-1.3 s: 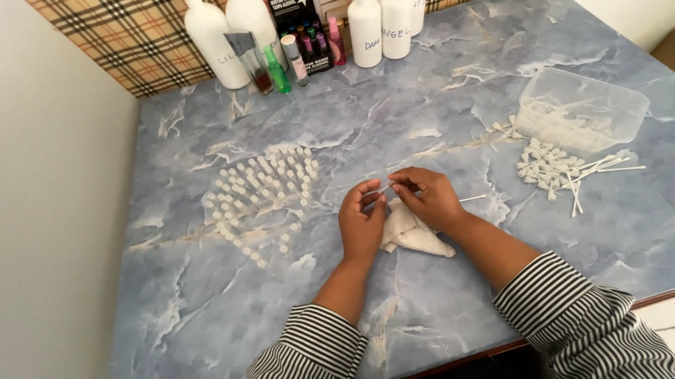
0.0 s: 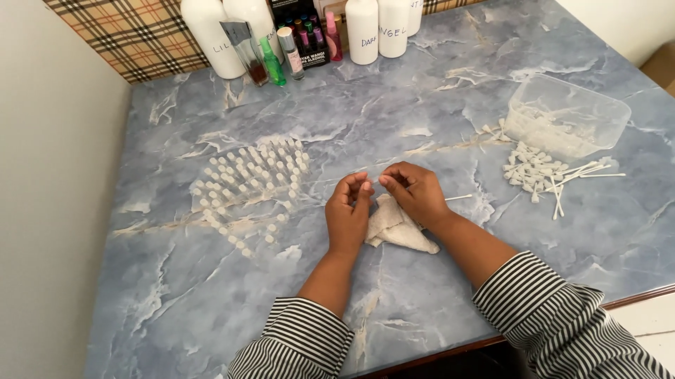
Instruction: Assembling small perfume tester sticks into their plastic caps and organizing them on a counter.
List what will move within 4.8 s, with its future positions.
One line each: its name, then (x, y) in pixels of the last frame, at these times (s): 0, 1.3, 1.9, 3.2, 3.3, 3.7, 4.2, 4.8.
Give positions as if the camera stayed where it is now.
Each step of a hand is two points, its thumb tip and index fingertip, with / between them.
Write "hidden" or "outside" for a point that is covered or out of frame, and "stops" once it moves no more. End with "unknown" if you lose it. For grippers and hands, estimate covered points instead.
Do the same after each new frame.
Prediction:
small clear plastic tester stick with cap: (372, 181) (371, 181) (362, 176) (373, 169) stops
left hand: (366, 184)/(365, 175) (367, 184)/(366, 177) (360, 175)/(360, 170) (371, 175)/(363, 162) (370, 173)/(363, 162) (371, 176)/(363, 163) (378, 178)/(369, 163) (379, 178)/(370, 156)
right hand: (381, 177)/(382, 176) (376, 184)/(375, 176) (373, 179)/(369, 170) (383, 169)/(381, 160) (384, 167)/(382, 159) (385, 169)/(381, 160) (385, 164)/(386, 150) (382, 167)/(377, 158)

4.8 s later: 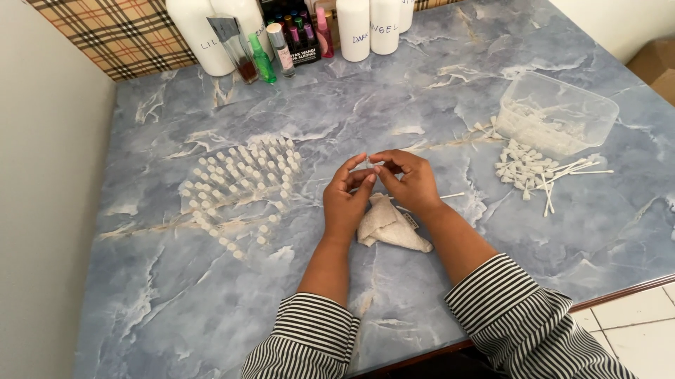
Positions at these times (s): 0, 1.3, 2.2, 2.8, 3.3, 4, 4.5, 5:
small clear plastic tester stick with cap: (368, 165) (363, 169) (357, 177) (354, 183) (356, 186) hidden hidden (346, 184)
off-white cloth: (390, 225) (390, 225) (390, 225) (391, 232) (384, 212) (373, 196) stops
left hand: (373, 177)/(363, 154) (363, 174)/(356, 157) (360, 181)/(354, 165) (361, 192)/(355, 176) (363, 192)/(359, 175) (361, 189)/(355, 168) (364, 190)/(356, 173) (358, 186)/(352, 172)
right hand: (375, 166)/(371, 156) (374, 172)/(373, 161) (368, 177)/(366, 155) (375, 223)/(372, 216) (366, 185)/(368, 182) (362, 176)/(365, 172) stops

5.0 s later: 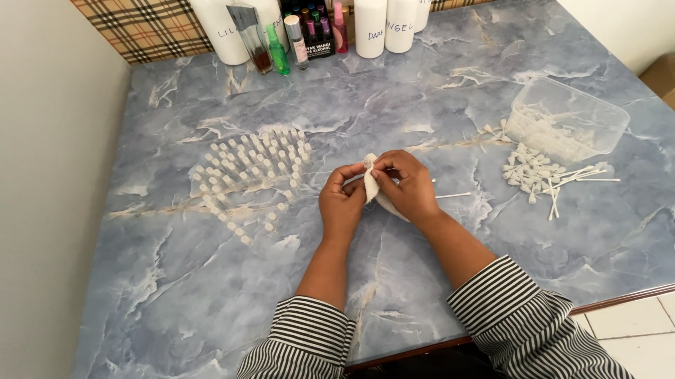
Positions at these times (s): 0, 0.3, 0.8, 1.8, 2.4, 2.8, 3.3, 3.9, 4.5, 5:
left hand: (368, 180)/(363, 165) (363, 175)/(360, 166) (368, 179)/(363, 165) (366, 175)/(363, 165) (361, 168)/(356, 161) (366, 172)/(362, 160) (364, 173)/(361, 161) (364, 172)/(362, 161) (368, 175)/(359, 154) (372, 176)/(367, 163)

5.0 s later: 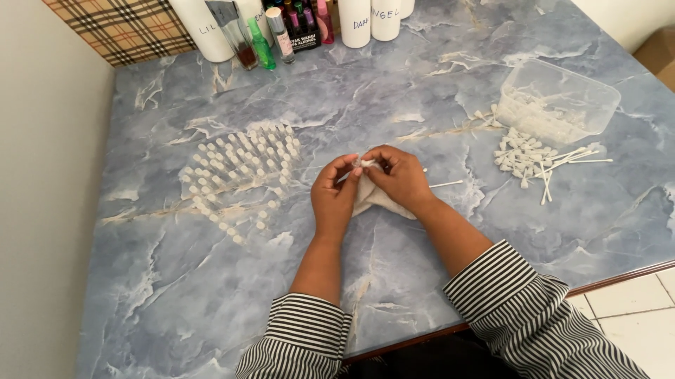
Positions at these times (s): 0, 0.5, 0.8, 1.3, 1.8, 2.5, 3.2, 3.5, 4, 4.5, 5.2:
off-white cloth: (373, 194) (380, 210) stops
white cotton swab: (425, 169) (425, 169) (409, 171) (394, 155) (377, 167) stops
right hand: (367, 171)/(364, 159) (371, 192)/(365, 182) (424, 173)/(422, 167) (403, 157)/(408, 159) (389, 165)/(395, 164) (382, 166)/(385, 167) (380, 170)/(380, 170) (383, 167)/(383, 165) (382, 168)/(383, 166) (384, 169)/(384, 167) (385, 172)/(387, 171)

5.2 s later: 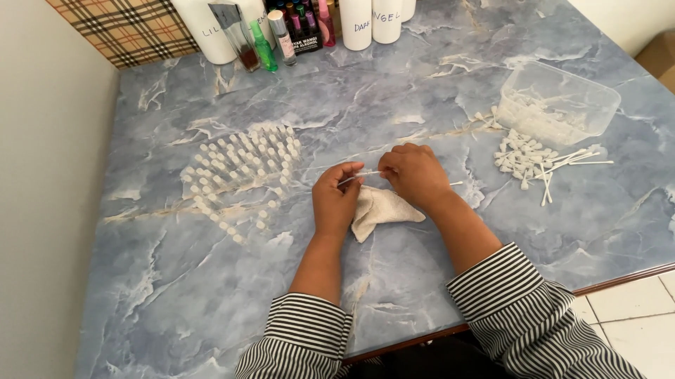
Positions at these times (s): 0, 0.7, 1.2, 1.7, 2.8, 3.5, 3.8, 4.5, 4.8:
white cotton swab: (374, 173) (374, 170) (375, 169) (374, 172) (400, 172) hidden hidden (418, 172) (418, 172)
right hand: (385, 173)/(386, 173) (384, 170)/(386, 171) (386, 166)/(387, 169) (382, 171)/(385, 172) (411, 169)/(409, 171) (366, 173)/(361, 162) (370, 177)/(360, 166) (369, 186)/(363, 168) (369, 186)/(364, 168)

